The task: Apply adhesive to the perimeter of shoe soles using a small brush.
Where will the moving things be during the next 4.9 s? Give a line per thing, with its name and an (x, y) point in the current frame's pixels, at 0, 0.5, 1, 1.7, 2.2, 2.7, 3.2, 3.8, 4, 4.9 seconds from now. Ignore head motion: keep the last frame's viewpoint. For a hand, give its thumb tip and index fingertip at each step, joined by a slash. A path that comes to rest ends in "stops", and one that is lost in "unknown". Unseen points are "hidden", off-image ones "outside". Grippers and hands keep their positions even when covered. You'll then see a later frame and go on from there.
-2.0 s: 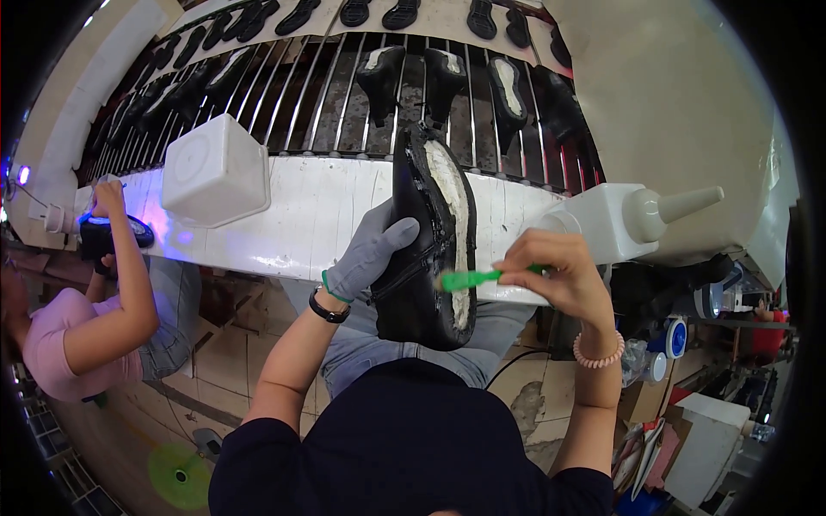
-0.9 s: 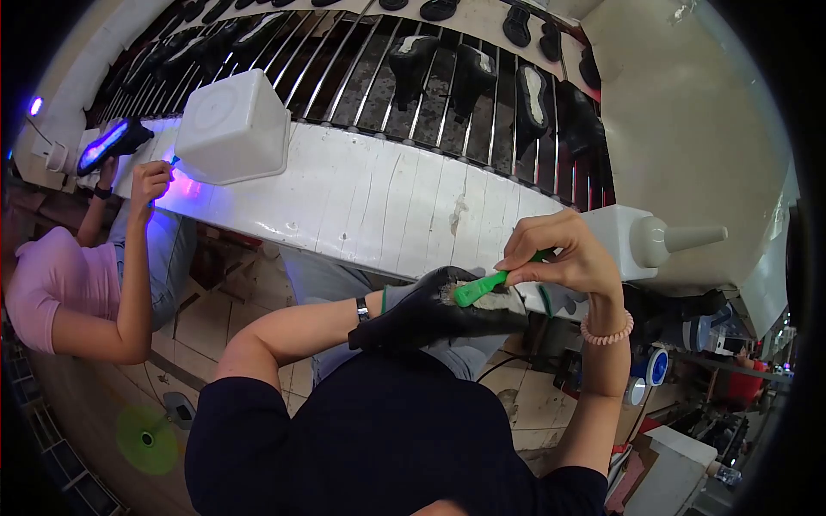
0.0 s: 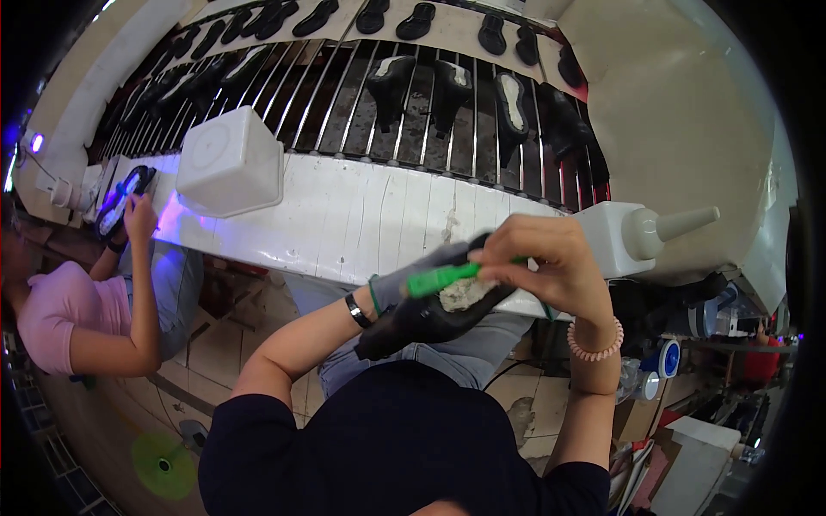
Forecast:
black ankle boot with white underside: (436, 303) (407, 250) (415, 257) (393, 235) (398, 245) (370, 123) (328, 81) stops
green toothbrush: (454, 273) (480, 215) (445, 260) (491, 250) (509, 248) (540, 250) (579, 241) hidden hidden (428, 257)
left hand: (453, 262)/(474, 262) (430, 250)/(430, 215) (421, 271)/(402, 238) (395, 230)/(385, 192) (363, 307)/(383, 234) (356, 187)/(342, 135) (316, 120)/(306, 110) (332, 140)/(320, 127) (322, 149)/(314, 139) (399, 171)/(411, 169)
right hand: (484, 278)/(484, 258) (487, 231)/(489, 226) (455, 276)/(460, 269) (500, 272)/(495, 266) (513, 263)/(508, 260) (541, 266)/(534, 264) (582, 256)/(571, 258) unknown

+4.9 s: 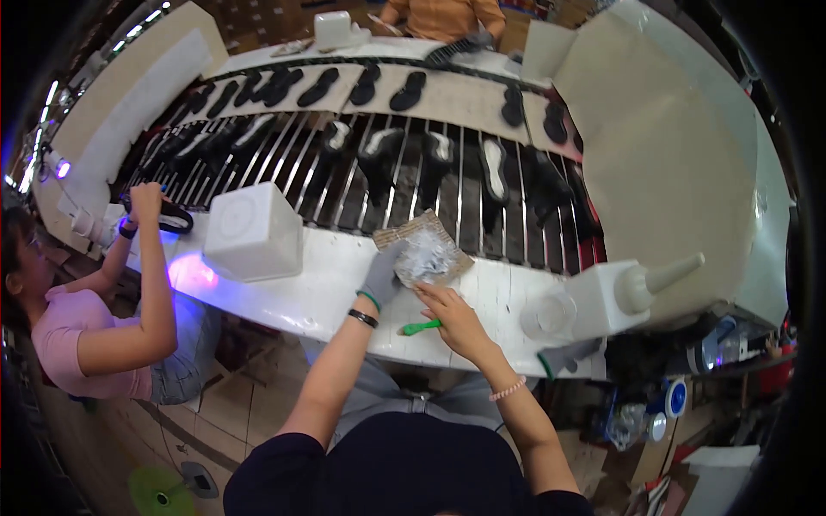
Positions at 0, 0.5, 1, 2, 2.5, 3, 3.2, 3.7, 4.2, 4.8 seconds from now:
green toothbrush: (423, 326) (476, 242) (440, 263) (454, 287) (474, 297) (456, 271) (457, 275) (459, 275) (458, 292) (454, 274)
glue-stained cardboard piece: (425, 253) (432, 251) (433, 259) (441, 264) (441, 260) (446, 268) (447, 270) (448, 268) (447, 271) (452, 277)
left hand: (401, 245)/(413, 242) (406, 241)/(409, 237) (406, 244)/(405, 239) (418, 246)/(413, 239) (418, 241)/(414, 232) (427, 241)/(416, 241) (427, 241)/(415, 240) (425, 240)/(420, 237) (425, 243)/(420, 241) (434, 249)/(427, 248)
right hand: (428, 314)/(422, 298) (474, 251)/(478, 238) (447, 286)/(446, 273) (457, 315)/(457, 292) (481, 307)/(475, 303) (464, 303)/(463, 281) (463, 309)/(463, 284) (463, 308)/(463, 284) (459, 317)/(459, 300) (464, 298)/(464, 282)

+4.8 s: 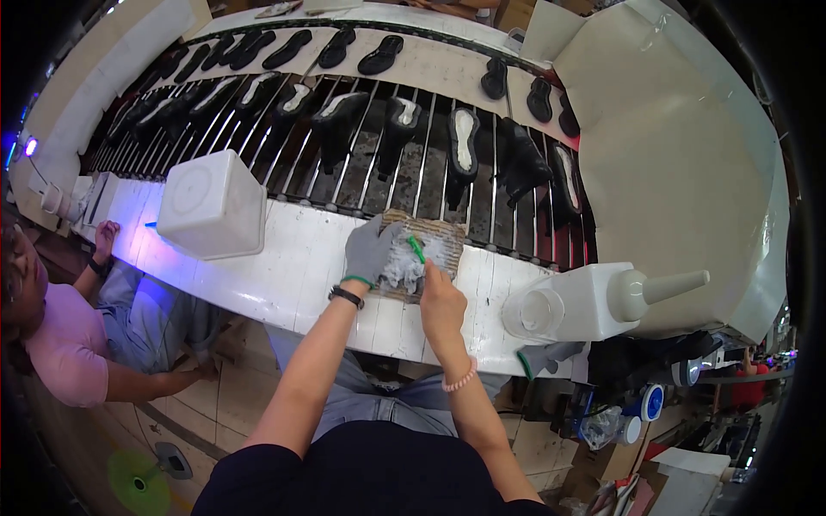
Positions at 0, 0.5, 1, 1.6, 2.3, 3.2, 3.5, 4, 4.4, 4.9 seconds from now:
green toothbrush: (421, 254) (428, 283) (447, 272) (429, 281) (435, 303) (463, 258) (472, 231) (468, 229) (444, 267) (478, 252)
glue-stained cardboard piece: (418, 257) (417, 254) (419, 251) (427, 260) (424, 257) (453, 237) (465, 231) (469, 243) (461, 217) (460, 225)
left hand: (399, 225)/(391, 223) (399, 220)/(391, 216) (397, 219)/(389, 213) (407, 226)/(389, 225) (405, 225)/(391, 221) (430, 257)/(445, 228) (447, 260)/(459, 227) (456, 262)/(465, 230) (442, 232)/(449, 207) (439, 247)/(449, 219)
right hand: (431, 281)/(431, 263) (430, 307)/(431, 297) (451, 292)/(455, 279) (430, 305)/(432, 292) (443, 326)/(444, 314) (472, 289)/(472, 276) (474, 255)/(476, 247) (469, 259)/(472, 254) (448, 282)/(451, 274) (482, 265)/(475, 255)

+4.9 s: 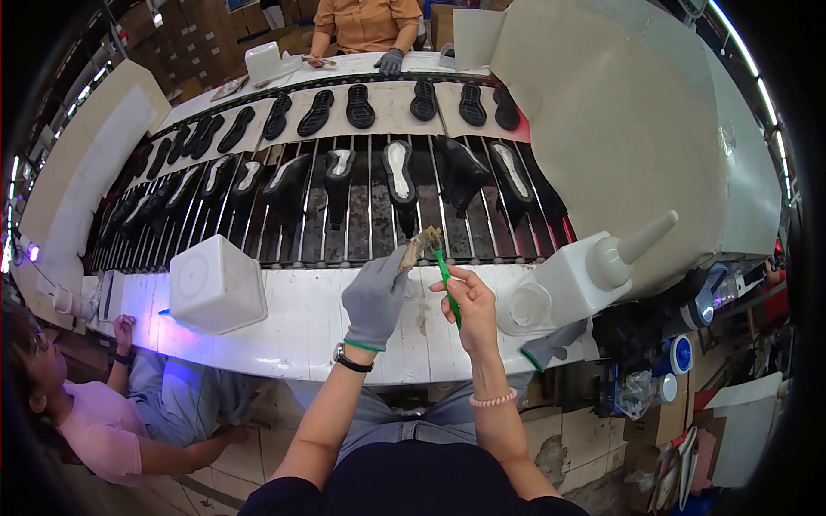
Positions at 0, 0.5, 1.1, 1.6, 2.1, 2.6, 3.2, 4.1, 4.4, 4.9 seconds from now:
green toothbrush: (443, 268) (433, 258) (442, 273) (438, 262) (441, 250) (479, 267) (430, 249) (411, 272) (413, 294) (421, 297)
glue-stained cardboard piece: (416, 249) (425, 258) (425, 263) (429, 265) (426, 271) (434, 267) (424, 254) (394, 273) (390, 272) (396, 276)
left hand: (403, 274)/(403, 247) (415, 288)/(417, 257) (409, 288)/(413, 261) (418, 291)/(420, 263) (414, 298)/(418, 272) (418, 291)/(422, 265) (408, 278)/(407, 258) (363, 256)/(358, 257) (356, 257)/(353, 261) (361, 260)/(359, 265)
right hand: (448, 279)/(441, 272) (436, 285)/(434, 272) (449, 282)/(441, 273) (440, 287)/(436, 279) (444, 273)/(443, 262) (484, 270)/(477, 263) (438, 277)/(437, 263) (422, 288)/(418, 279) (428, 314)/(425, 306) (425, 313)/(422, 305)

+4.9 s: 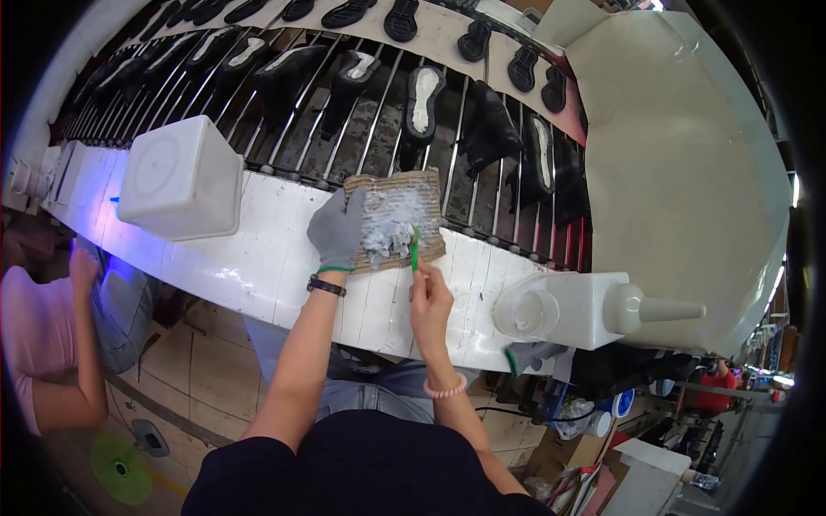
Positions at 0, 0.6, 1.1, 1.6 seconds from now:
green toothbrush: (414, 254) (426, 291) (440, 271) (421, 252)
glue-stained cardboard piece: (395, 221) (398, 214) (393, 236) (394, 241)
left hand: (360, 190)/(355, 193) (368, 181)/(359, 186) (384, 195)/(363, 199) (390, 199)/(371, 200)
right hand: (414, 274)/(413, 263) (440, 303)/(434, 294) (455, 286)/(457, 279) (432, 277)/(436, 276)

